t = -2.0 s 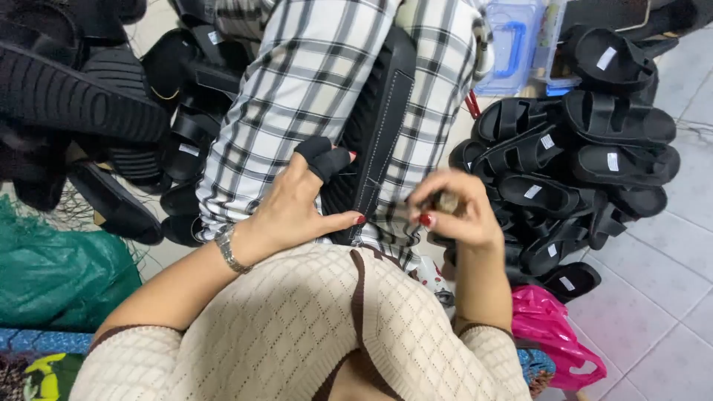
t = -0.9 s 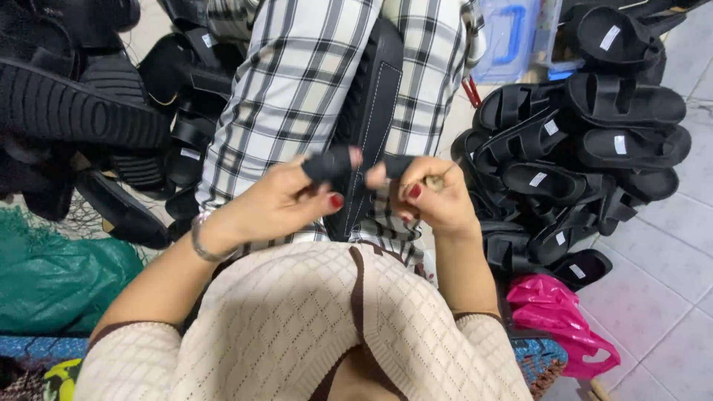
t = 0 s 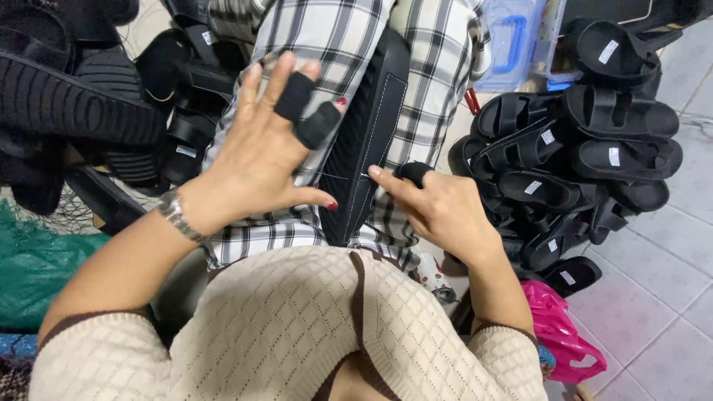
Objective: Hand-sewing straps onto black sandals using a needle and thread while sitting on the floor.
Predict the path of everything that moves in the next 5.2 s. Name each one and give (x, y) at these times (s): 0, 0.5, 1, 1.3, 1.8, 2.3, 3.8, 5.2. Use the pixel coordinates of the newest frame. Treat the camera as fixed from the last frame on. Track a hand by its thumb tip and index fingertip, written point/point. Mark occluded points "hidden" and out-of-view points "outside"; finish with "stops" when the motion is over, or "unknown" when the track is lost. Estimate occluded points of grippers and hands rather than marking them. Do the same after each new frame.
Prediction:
wooden-handled sewing awl: (410, 189) (402, 193) (394, 175) (397, 178) (417, 204) (423, 194) (410, 200) (432, 209)
white sewing thread: (336, 176) (335, 179) (347, 170) (354, 175) (358, 173) (364, 175) (361, 178) (373, 177)
left hand: (331, 205)/(343, 101) (342, 212)/(369, 122) (316, 215)/(332, 207) (343, 195)/(345, 178) (312, 172)/(317, 154) (328, 172)/(331, 156) (366, 222)/(346, 153) (337, 184)/(342, 165)
right hand: (404, 198)/(376, 167) (400, 205)/(375, 167) (385, 184)/(389, 179) (390, 186)/(380, 169) (381, 204)/(381, 196) (390, 188)/(406, 150) (372, 204)/(377, 203) (427, 213)/(418, 196)

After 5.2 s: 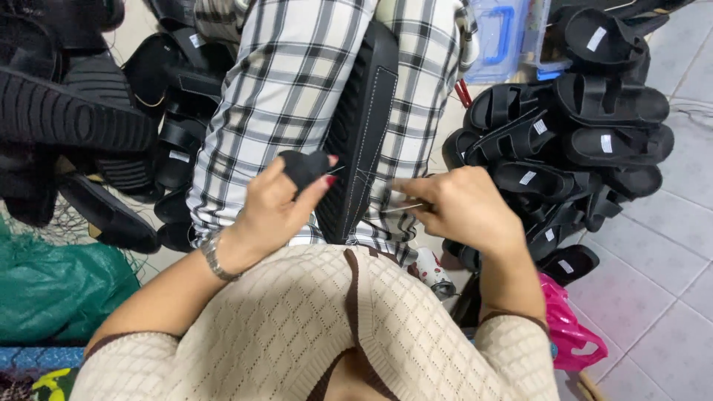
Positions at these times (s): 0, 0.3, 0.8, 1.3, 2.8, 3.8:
black sandal with white stitching: (359, 131) (359, 131) (359, 131) (361, 131) (368, 119) (368, 119)
wooden-handled sewing awl: (423, 206) (496, 180) (412, 192) (383, 186) (581, 147) (415, 130)
white sewing thread: (363, 176) (358, 170) (332, 163) (345, 169) (440, 154) (371, 163)
left hand: (328, 183)/(332, 164) (201, 141)/(154, 127) (300, 182)/(282, 161) (361, 212)/(346, 133) (133, 107)/(110, 123) (336, 206)/(301, 219)
right hand: (418, 211)/(409, 194) (509, 186)/(490, 158) (391, 200)/(406, 161) (371, 183)/(370, 185) (573, 139)/(588, 124) (392, 121)/(401, 113)

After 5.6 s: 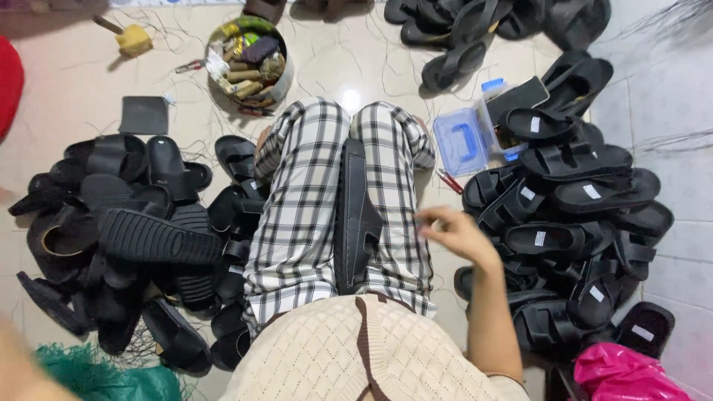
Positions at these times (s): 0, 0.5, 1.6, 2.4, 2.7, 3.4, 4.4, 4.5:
wooden-handled sewing awl: (437, 226) (395, 219) (380, 230) (365, 201) (370, 196) (370, 196) (361, 220) (360, 224)
white sewing thread: hidden (339, 210) (336, 236) (336, 230) (335, 231) (336, 240) (340, 234) (340, 235)
left hand: (62, 196)/(27, 190) (280, 195)/(284, 172) (340, 274)/(349, 191) (313, 241)/(305, 240) (316, 238)/(307, 237) (315, 259)/(316, 241) (340, 260)/(341, 244) (351, 262)/(333, 243)
right hand: (421, 235)/(417, 218) (397, 233)/(373, 207) (388, 246)/(361, 222) (360, 228)/(349, 193) (339, 316)/(344, 303) (355, 323)/(348, 314) (368, 233)/(360, 225) (370, 240)/(357, 231)

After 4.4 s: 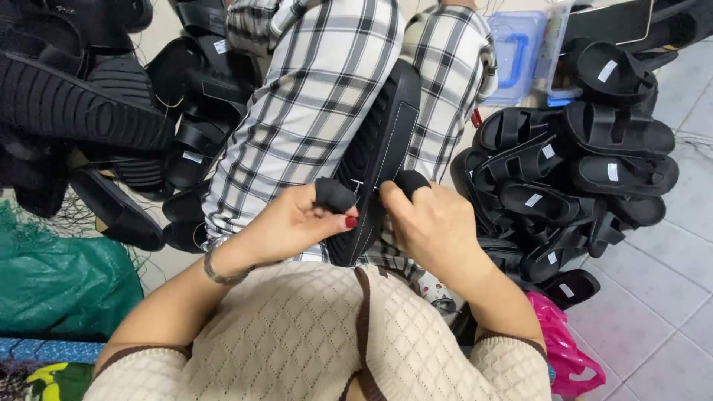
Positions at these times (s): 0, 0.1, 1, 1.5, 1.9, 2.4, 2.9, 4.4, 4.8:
black sandal with white stitching: (379, 158) (379, 158) (379, 163) (399, 169) (399, 169) (399, 169) (399, 169) (374, 163) (378, 164)
wooden-handled sewing awl: (397, 195) (394, 200) (425, 222) (428, 236) (599, 218) (465, 229) (467, 161) (411, 200) (406, 194)
white sewing thread: (358, 189) (358, 193) (368, 197) (384, 195) (474, 193) (390, 203) (383, 188) (347, 191) (363, 190)
left hand: (353, 224)/(356, 202) (368, 233)/(347, 201) (371, 235)/(366, 160) (353, 201)/(354, 170) (179, 103)/(180, 96) (333, 248)/(325, 260) (336, 237)/(304, 251) (351, 224)/(376, 128) (331, 223)/(355, 209)
right hand: (394, 197)/(385, 185) (394, 207)/(380, 190) (393, 221)/(395, 223) (426, 227)/(414, 207) (590, 189)/(594, 186) (428, 216)/(425, 212) (427, 147)/(425, 157) (399, 208)/(381, 177) (401, 203)/(400, 195)

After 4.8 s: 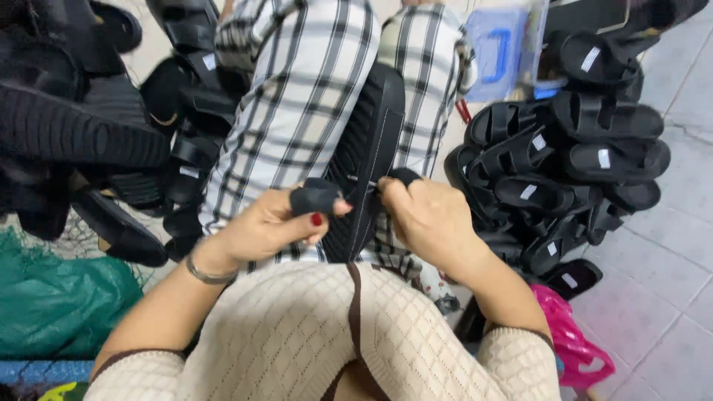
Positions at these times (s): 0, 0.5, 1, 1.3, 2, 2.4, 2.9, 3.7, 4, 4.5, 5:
wooden-handled sewing awl: (392, 188) (414, 211) (433, 214) (405, 211) (413, 199) (446, 185) (461, 143) (417, 186) (407, 195) stops
white sewing thread: (350, 186) (355, 189) (373, 193) (369, 191) (364, 191) (377, 184) (369, 183) (339, 184) stops
left hand: (319, 220)/(342, 205) (359, 221)/(344, 184) (359, 228)/(352, 157) (354, 220)/(347, 166) (326, 217)/(317, 205) (341, 189)/(328, 155) (320, 235)/(290, 244) (342, 214)/(366, 107) (343, 220)/(372, 120) (351, 221)/(367, 107) (346, 222)/(373, 106)
right hand: (391, 198)/(390, 190) (410, 219)/(383, 196) (401, 233)/(403, 231) (412, 196)/(394, 182) (393, 199)/(397, 174) (415, 180)/(417, 193) (435, 136)/(436, 139) (414, 199)/(383, 169) (408, 215)/(379, 178) (409, 208)/(380, 172) (411, 202)/(381, 171)

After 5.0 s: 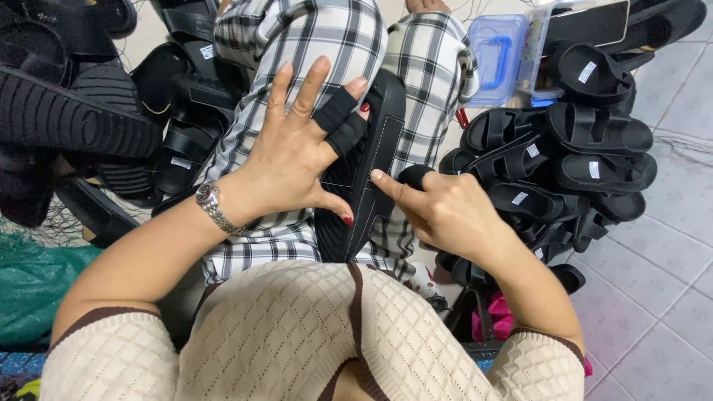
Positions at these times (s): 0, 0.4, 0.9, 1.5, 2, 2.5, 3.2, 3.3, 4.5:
wooden-handled sewing awl: (405, 195) (392, 189) (389, 185) (419, 205) (398, 206) (418, 200) (465, 146) (464, 164) (391, 175)
white sewing thread: (339, 187) (341, 182) (351, 178) (358, 180) (366, 181) (368, 179) (349, 177) stops
left hand: (343, 221)/(375, 107) (353, 220)/(365, 110) (347, 197)/(348, 179) (350, 214)/(337, 144) (334, 182)/(335, 161) (338, 205)/(318, 192) (279, 214)/(260, 230) (225, 145)/(194, 171) (334, 207)/(329, 192)
right hand: (409, 203)/(381, 172) (384, 192)/(385, 172) (391, 189)/(383, 178) (383, 208)/(386, 202) (388, 205)/(391, 193) (388, 200)/(398, 178) (436, 135)/(457, 110) (440, 173)/(436, 144) (384, 180)/(389, 164)

